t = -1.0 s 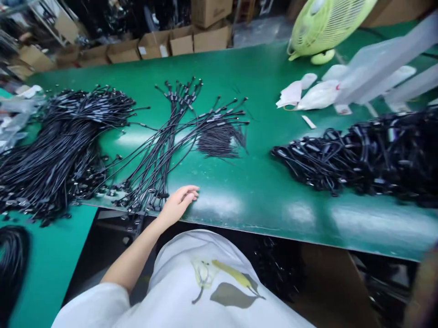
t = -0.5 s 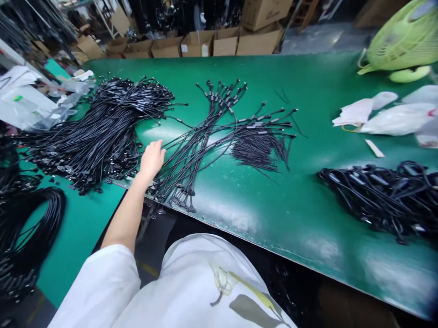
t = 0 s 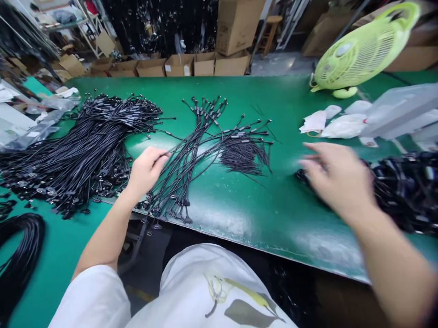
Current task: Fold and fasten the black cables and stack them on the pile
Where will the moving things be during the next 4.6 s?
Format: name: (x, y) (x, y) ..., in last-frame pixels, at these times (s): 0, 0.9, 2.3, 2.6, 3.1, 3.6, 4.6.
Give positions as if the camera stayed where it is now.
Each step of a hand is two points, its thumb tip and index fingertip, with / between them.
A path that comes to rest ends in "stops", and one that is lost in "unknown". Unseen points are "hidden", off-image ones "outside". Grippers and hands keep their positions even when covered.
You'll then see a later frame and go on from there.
black cable: (175, 149) (167, 131) (207, 167) (237, 206) (236, 201) (246, 223) (253, 235)
left hand: (164, 158)/(167, 156) (122, 194)/(127, 192) (183, 176)/(191, 176) (235, 210)/(236, 214) (223, 200)/(226, 203) (248, 219)/(252, 227) (260, 223)/(257, 230)

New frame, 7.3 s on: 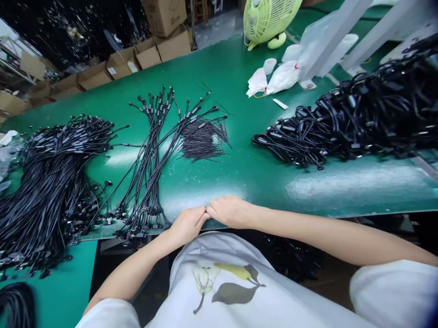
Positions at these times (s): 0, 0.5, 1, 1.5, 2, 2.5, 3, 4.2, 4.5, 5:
black cable: (198, 204) (193, 188) (204, 189) (210, 189) (214, 200) (198, 189) (195, 200) (199, 205) (204, 206) (202, 209)
black twist tie: hidden (227, 157) (199, 192) hidden hidden hidden hidden hidden hidden hidden
left hand: (208, 214)/(205, 222) (191, 193)/(193, 202) (202, 194)/(206, 185) (203, 199)/(210, 196) (214, 200)/(215, 194) (201, 186)/(207, 183) unknown
right hand: (211, 213)/(214, 215) (231, 162)/(231, 164) (206, 200)/(205, 201) (203, 208)/(204, 205) (208, 210)/(214, 206) (202, 189)/(207, 197) (203, 208)/(207, 213) (204, 206)/(198, 195) (207, 194)/(218, 193) (213, 204)/(203, 196)

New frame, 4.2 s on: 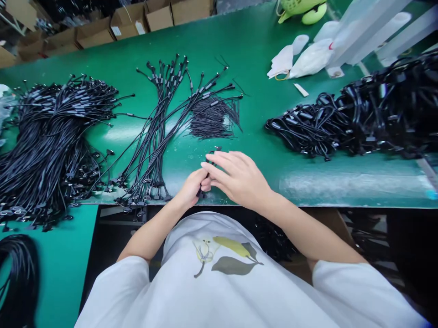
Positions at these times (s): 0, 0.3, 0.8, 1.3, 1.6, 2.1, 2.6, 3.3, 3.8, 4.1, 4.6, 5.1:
black cable: (205, 178) (209, 181) (207, 184) (208, 174) (212, 172) (215, 176) (242, 160) (307, 118) hidden hidden hidden hidden
black cable: hidden hidden hidden hidden hidden hidden hidden hidden (131, 131) (131, 134) (161, 147) (170, 142)
left hand: (210, 166)/(209, 178) (218, 183)/(220, 179) (207, 172)/(212, 177) (203, 169)/(203, 174) (206, 161)/(204, 176) (217, 159)/(221, 157) (217, 170)/(216, 163) (135, 163)/(135, 155) (120, 168)/(125, 163) (94, 194)/(102, 192) (137, 172)/(144, 161) (135, 157)/(146, 153)
right hand: (212, 178)/(206, 168) (214, 169)/(224, 171) (218, 180)/(209, 171) (222, 175)/(214, 167) (219, 178)/(215, 165) (215, 176)/(214, 165) (240, 164)/(247, 160) (302, 120)/(309, 94) (174, 146)/(167, 132) (167, 75)/(168, 82) (216, 163)/(216, 164) (244, 144)/(237, 145)

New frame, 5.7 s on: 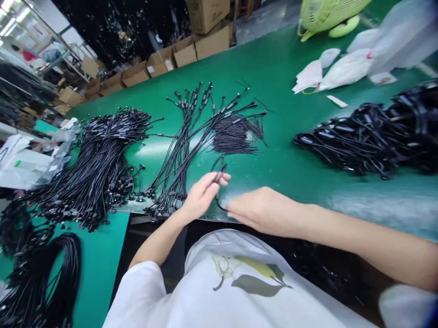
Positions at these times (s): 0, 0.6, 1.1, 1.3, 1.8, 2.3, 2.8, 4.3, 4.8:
black cable: (219, 185) (224, 182) (232, 190) (227, 194) (239, 206) (242, 205) (213, 179) (242, 202) (230, 194)
left hand: (212, 182)/(218, 184) (205, 171)/(215, 187) (215, 182)/(221, 197) (227, 192)/(231, 198) (242, 205)/(247, 213) (242, 197)/(246, 212) (210, 173)/(218, 180) (235, 205)/(235, 205) (225, 193)/(224, 201)
right hand: (235, 205)/(241, 211) (237, 165)/(233, 175) (242, 164)/(238, 179) (228, 177)/(219, 176) (232, 169)/(225, 179) (238, 161)/(232, 177) (219, 197)/(219, 188) (240, 208)/(246, 211) (234, 188)/(237, 191)

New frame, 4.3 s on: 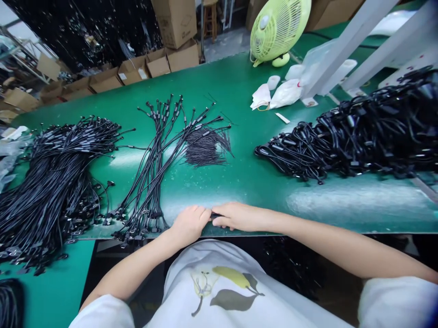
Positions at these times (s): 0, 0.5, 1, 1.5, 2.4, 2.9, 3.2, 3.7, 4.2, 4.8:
black cable: (214, 215) (202, 208) (187, 193) (206, 194) (207, 199) (206, 199) (199, 208) (199, 213) (193, 205) (206, 207)
black twist tie: hidden hidden (226, 164) (204, 201) hidden hidden hidden hidden (205, 213) hidden
left hand: (208, 218)/(208, 217) (197, 208)/(198, 215) (187, 190)/(192, 198) (204, 197)/(207, 189) (209, 213)/(212, 198) (202, 206)/(212, 207) (204, 203)/(210, 201) (212, 215)/(223, 223) (200, 203)/(207, 203) (208, 215)/(212, 221)
right hand: (212, 222)/(218, 224) (206, 202)/(210, 204) (229, 167)/(229, 167) (207, 204)/(206, 207) (207, 208)/(209, 205) (210, 191)/(211, 200) (206, 207)/(206, 209) (205, 215)/(209, 215) (211, 212)/(207, 212) (206, 188)/(204, 194)

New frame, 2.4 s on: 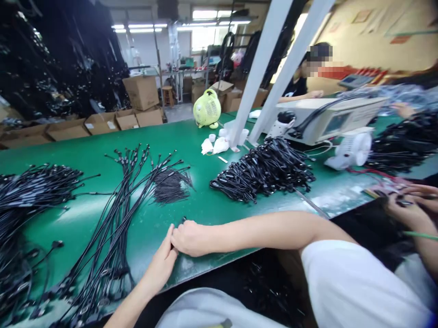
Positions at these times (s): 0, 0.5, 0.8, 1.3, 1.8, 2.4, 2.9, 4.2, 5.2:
black cable: (178, 232) (177, 232) (171, 243) (171, 248) (164, 239) (176, 239) (181, 252) hidden hidden
black cable: hidden hidden hidden hidden hidden hidden hidden (125, 209) (144, 212)
left hand: (180, 246)/(182, 230) (173, 239)/(182, 239) (175, 236)/(181, 233) (182, 245)/(194, 254) (171, 236)/(177, 236) (179, 247)/(183, 254) (181, 251)/(185, 251) (80, 281)/(89, 268) (124, 231)/(134, 225)
right hand: (178, 241)/(180, 239) (180, 224)/(181, 233) (177, 241)/(178, 244) (176, 249)/(181, 249) (181, 243)/(177, 245) (174, 219)/(174, 225) (183, 253)/(179, 241) (155, 161)/(154, 162) (190, 242)/(194, 243)

